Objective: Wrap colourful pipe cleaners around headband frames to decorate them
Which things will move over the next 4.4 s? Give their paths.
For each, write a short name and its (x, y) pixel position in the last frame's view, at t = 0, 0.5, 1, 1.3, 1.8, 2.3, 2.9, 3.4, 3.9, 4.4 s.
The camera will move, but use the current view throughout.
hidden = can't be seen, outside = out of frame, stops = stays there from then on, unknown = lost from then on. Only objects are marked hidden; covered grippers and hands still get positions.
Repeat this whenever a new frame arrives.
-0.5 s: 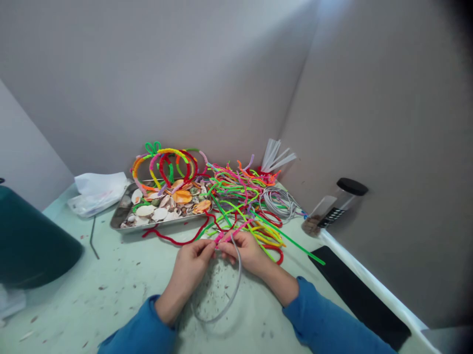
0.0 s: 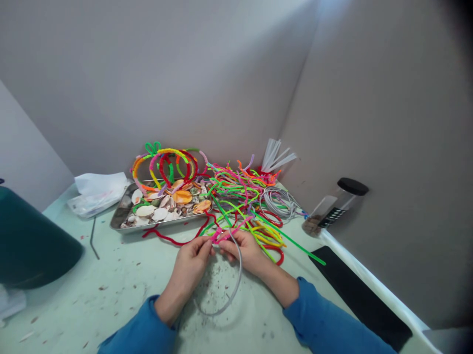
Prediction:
grey headband frame: (232, 297) (244, 302) (246, 300) (243, 307) (232, 298) (234, 297) (244, 304) (244, 307) (245, 305) (246, 309)

